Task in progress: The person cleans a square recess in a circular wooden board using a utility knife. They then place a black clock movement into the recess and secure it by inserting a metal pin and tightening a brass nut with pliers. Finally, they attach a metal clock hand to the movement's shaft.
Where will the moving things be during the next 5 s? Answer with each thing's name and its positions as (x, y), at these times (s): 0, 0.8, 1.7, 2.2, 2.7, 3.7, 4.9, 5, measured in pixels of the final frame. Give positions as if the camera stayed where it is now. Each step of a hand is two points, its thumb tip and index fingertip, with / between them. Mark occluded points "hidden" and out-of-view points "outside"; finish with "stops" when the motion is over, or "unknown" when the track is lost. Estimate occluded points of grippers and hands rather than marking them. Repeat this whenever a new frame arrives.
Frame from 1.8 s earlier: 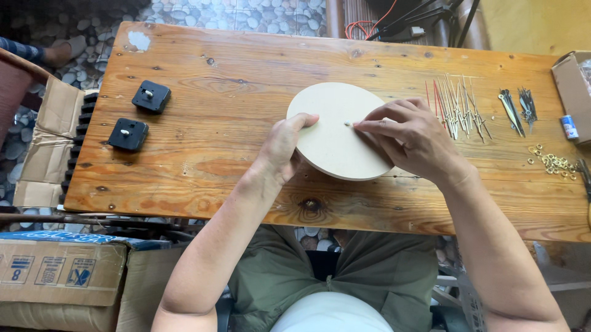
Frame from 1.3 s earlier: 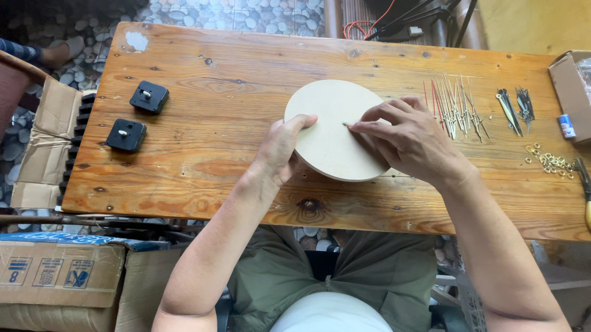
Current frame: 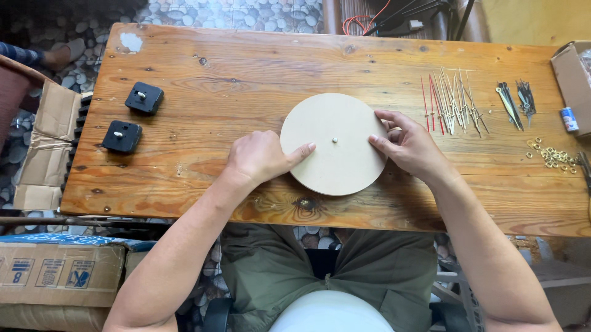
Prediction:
left hand: (312, 143)/(275, 161) (326, 154)/(327, 133) (329, 153)/(332, 140) (329, 152)/(332, 145) (326, 157)/(335, 148) (319, 160)/(334, 152) (328, 154)/(338, 149) (328, 154)/(338, 150)
right hand: (372, 139)/(376, 112) (347, 155)/(349, 131) (347, 155)/(348, 134) (345, 153)/(344, 148) (345, 154)/(341, 147) (348, 153)/(343, 144) (561, 146)/(561, 147) (549, 151)/(550, 151)

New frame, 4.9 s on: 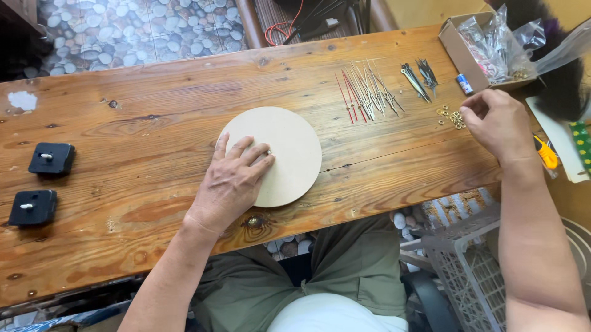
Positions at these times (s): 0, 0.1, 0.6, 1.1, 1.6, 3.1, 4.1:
small brass washer: hidden hidden hidden (431, 107) (280, 143) (268, 152) (271, 151)
left hand: (262, 168)/(271, 161) (262, 168)/(271, 161) (258, 172)/(272, 162) (263, 173)/(270, 164) (257, 168)/(260, 159) (258, 168)/(265, 157) (244, 171)/(265, 161)
right hand: (462, 110)/(463, 111) (456, 116)/(457, 115) (444, 116)/(446, 114) (431, 108)/(437, 107) (286, 147)/(280, 138) (275, 156)/(273, 148) (275, 150)/(285, 142)

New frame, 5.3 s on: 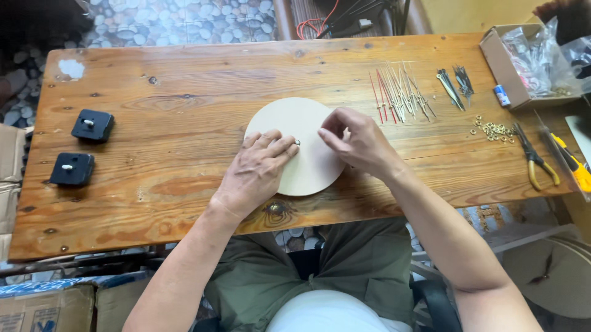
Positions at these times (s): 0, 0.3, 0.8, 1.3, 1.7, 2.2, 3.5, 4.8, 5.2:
small brass nut: hidden hidden hidden hidden (311, 138) (298, 140) (298, 142) (298, 142) hidden
right hand: (324, 133)/(326, 129) (478, 112)/(479, 112) (476, 133)/(480, 132) (449, 126)/(455, 125) (318, 141)/(312, 133) (302, 142)/(298, 135) (307, 142)/(300, 138) stops

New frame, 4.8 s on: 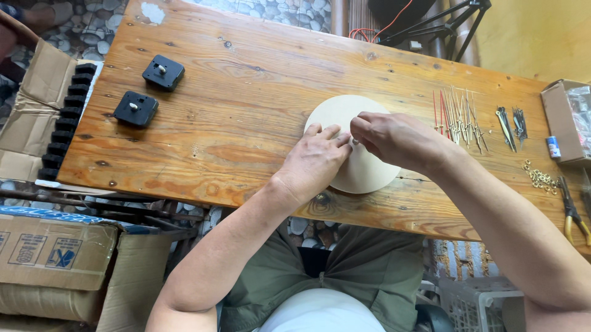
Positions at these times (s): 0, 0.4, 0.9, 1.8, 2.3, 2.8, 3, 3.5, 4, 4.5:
right hand: (367, 141)/(364, 137) (365, 143)/(362, 138) (359, 140)/(354, 141) (357, 143)/(357, 137) (362, 140)/(358, 126) (362, 143)/(356, 137) (361, 144)/(357, 140) (357, 141)/(358, 134) (362, 140)/(359, 128) (359, 144)/(356, 137)

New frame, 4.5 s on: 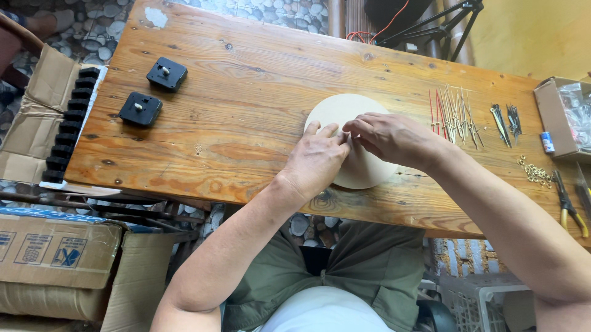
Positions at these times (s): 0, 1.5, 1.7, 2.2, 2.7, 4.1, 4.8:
yellow-handled needle-nose pliers: (564, 198) (564, 198) (564, 198) (564, 198) (560, 198) (401, 187) (407, 165)
left hand: (335, 155)/(347, 148) (337, 153)/(349, 148) (337, 153)/(349, 146) (332, 159)/(344, 154) (338, 154)/(352, 149) (387, 179)/(380, 171) (367, 171)/(362, 166)
right hand: (359, 141)/(355, 134) (360, 140)/(357, 134) (357, 139)/(354, 131) (448, 141)/(450, 135) (561, 201)/(569, 204) (400, 198)/(391, 172) (413, 186)/(420, 193)

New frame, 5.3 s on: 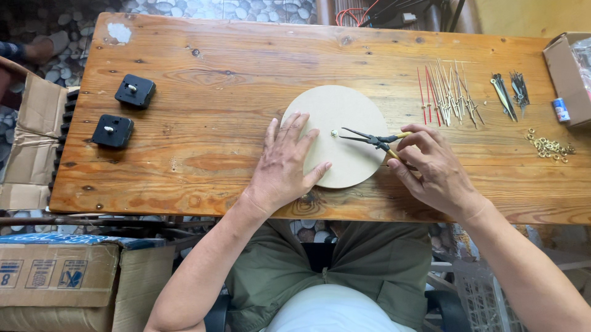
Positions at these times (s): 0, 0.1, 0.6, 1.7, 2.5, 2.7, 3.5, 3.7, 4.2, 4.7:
yellow-handled needle-nose pliers: (377, 141) (375, 141) (370, 142) (368, 148) (369, 150) (368, 151) (371, 150) (372, 150) (365, 142) (362, 142)
left hand: (330, 164)/(316, 136) (330, 165)/(316, 136) (331, 166)/(317, 136) (332, 193)/(311, 131) (331, 193)/(311, 132) (331, 194)/(311, 133) (337, 195)/(310, 134) stops
right hand: (388, 163)/(400, 163) (387, 162)/(398, 163) (383, 162)/(395, 163) (377, 164)/(389, 167) (375, 167)/(389, 173) (373, 167)/(389, 174) (378, 169)/(393, 179) (381, 167)/(400, 176) (377, 161)/(395, 166) (378, 155)/(395, 167)

